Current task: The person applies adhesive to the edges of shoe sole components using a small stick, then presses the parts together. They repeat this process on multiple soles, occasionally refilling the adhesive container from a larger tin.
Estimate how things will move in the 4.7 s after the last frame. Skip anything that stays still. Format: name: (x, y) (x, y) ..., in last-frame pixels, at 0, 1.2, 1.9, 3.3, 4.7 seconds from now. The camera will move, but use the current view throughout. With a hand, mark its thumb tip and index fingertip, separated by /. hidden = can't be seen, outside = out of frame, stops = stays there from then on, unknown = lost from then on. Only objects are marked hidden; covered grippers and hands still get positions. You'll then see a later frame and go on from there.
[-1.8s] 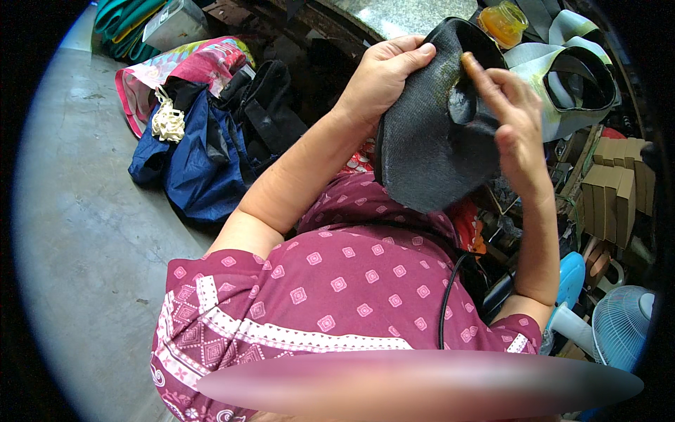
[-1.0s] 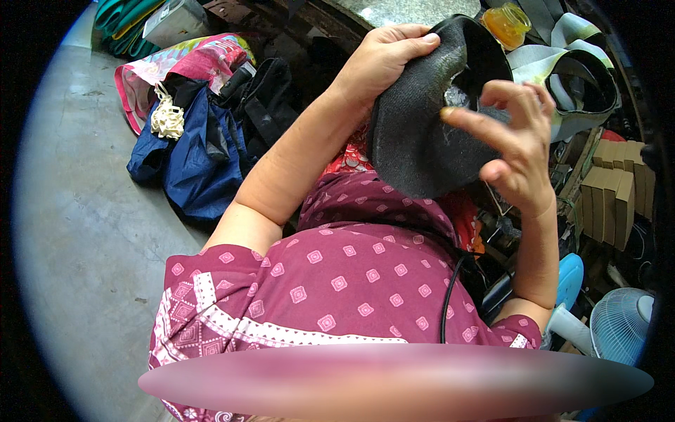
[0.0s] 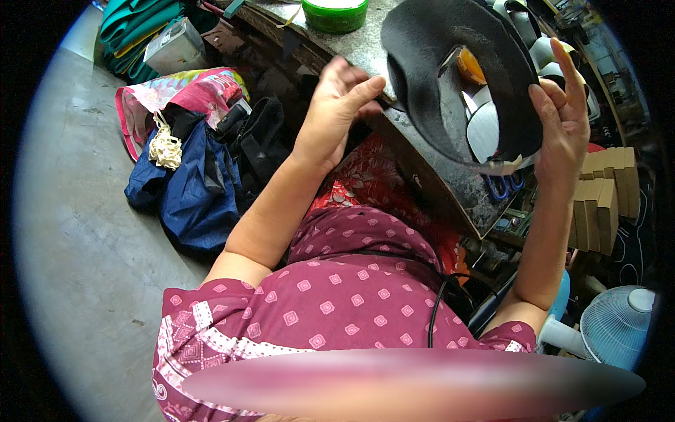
grey shoe upper with black lining: (464, 84) (412, 113) (414, 114) (422, 111) (424, 111)
left hand: (381, 75)/(360, 59) (380, 75)/(390, 72) (393, 77)/(400, 68) (417, 84)/(419, 71) (412, 76)/(414, 66)
right hand: (532, 88)/(554, 49) (513, 16)/(506, 26) (562, 133)/(498, 64) (441, 156)/(439, 96) (518, 120)/(471, 63)

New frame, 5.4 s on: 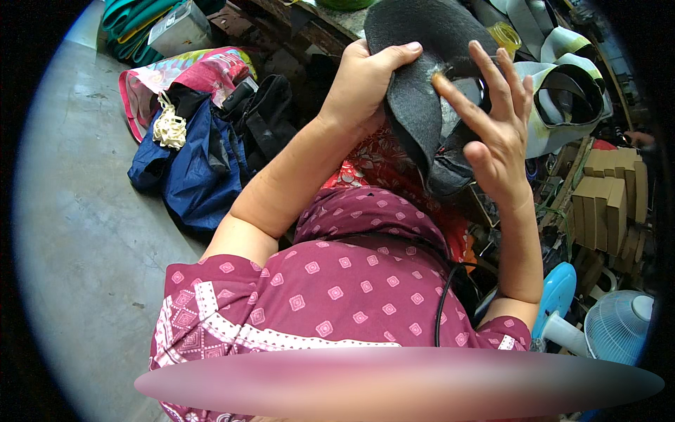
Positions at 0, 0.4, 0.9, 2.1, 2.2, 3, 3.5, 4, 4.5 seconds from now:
grey shoe upper with black lining: (435, 93) (434, 89) (476, 87) (444, 118) (441, 119) (439, 126) (434, 122) (427, 118) (431, 109)
left hand: (417, 44)/(423, 40) (420, 38)/(427, 33) (440, 54)/(443, 39) (406, 71)/(422, 58) (409, 75)/(423, 59) (429, 78)/(446, 65) (431, 73)/(448, 63) (426, 62)/(444, 50) (417, 55)/(432, 41)
right hand: (449, 151)/(440, 84) (457, 165)/(436, 83) (550, 48)/(552, 19) (518, 21)/(522, 24) (520, 28)/(526, 36) (503, 138)/(465, 70) (450, 164)/(446, 89) (434, 180)/(424, 112) (482, 153)/(443, 97)

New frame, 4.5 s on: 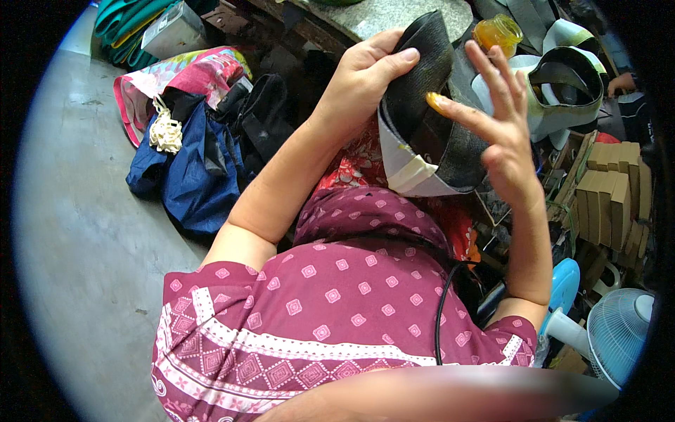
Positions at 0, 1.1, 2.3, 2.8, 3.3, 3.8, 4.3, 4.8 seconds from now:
grey shoe upper with black lining: (432, 111) (425, 68) (448, 68) (454, 59) (441, 55) (453, 61) (459, 66) (471, 52)
left hand: (416, 53)/(432, 38) (393, 39)/(392, 33) (441, 16)/(449, 16) (445, 57)/(440, 36) (425, 18)/(432, 9) (433, 23)/(442, 16) (436, 21)/(451, 16) (443, 25)/(446, 7)
right hand: (487, 158)/(445, 98) (523, 32)/(526, 38) (517, 108)/(452, 53) (485, 112)/(447, 73) (470, 125)/(440, 72) (516, 122)/(462, 67) (517, 122)/(478, 54) (587, 74)/(539, 30)

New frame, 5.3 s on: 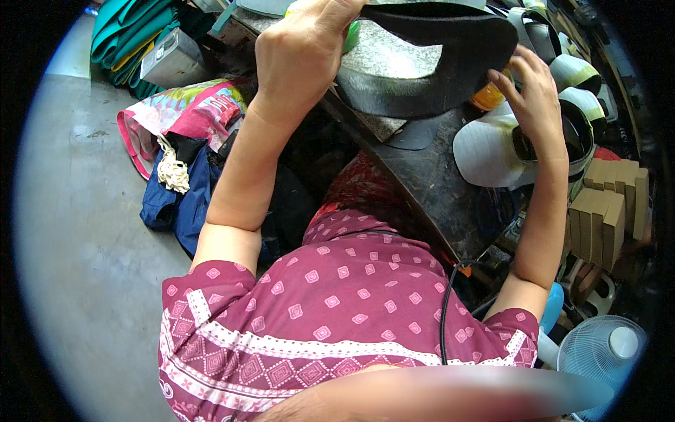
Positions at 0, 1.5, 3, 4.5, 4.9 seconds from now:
grey shoe upper with black lining: (424, 61) (467, 55) (444, 103) (484, 169) (484, 169)
small glass jar of amber glue: (490, 93) (490, 93) (490, 93) (489, 86) (460, 45)
left hand: (345, 11)/outside outside (460, 61)/(484, 57) (475, 107)/(487, 44) (460, 76)/(443, 9)
right hand: (490, 72)/(505, 63) (559, 128)/(566, 99) (520, 196)/(529, 154) (488, 180)/(520, 140) (490, 173)/(517, 127)

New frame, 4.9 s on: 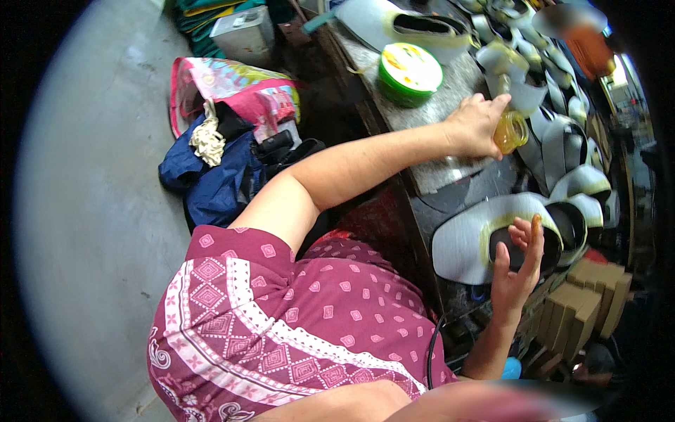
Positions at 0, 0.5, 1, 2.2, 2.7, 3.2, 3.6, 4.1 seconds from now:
small glass jar of amber glue: (507, 132) (488, 126) (488, 126) (488, 126) (492, 126) (496, 126) (476, 136) hidden
large contact cement tin: outside outside outside hidden (541, 155) (581, 222) (554, 247) (551, 241)
round metal tin cap: hidden hidden hidden hidden hidden hidden (547, 165) (528, 179)
left hand: (497, 157)/(505, 97) (444, 27)/(439, 8) outside unknown
right hand: (500, 245)/(534, 215) (493, 225)/(522, 188) (503, 236)/(533, 203) (609, 218)/(633, 186) (618, 185)/(603, 135) (589, 267)/(612, 236) (566, 287)/(617, 230) (561, 294)/(614, 220)

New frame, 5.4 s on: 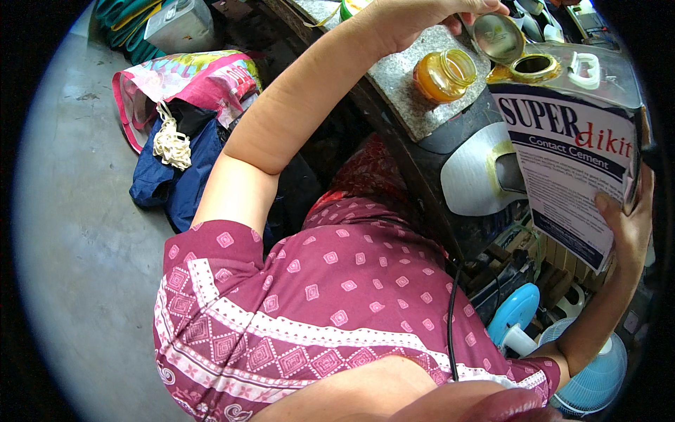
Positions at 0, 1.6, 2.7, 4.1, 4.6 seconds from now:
large contact cement tin: (570, 153) (591, 113) (570, 114) (573, 104) (570, 99)
round metal tin cap: (498, 38) (411, 11) (449, 33) (448, 37) (444, 38)
left hand: (489, 5)/(499, 14) (427, 34)/(415, 12) (462, 57)/(446, 30) (461, 59)/(443, 30) (454, 55)/(439, 33)

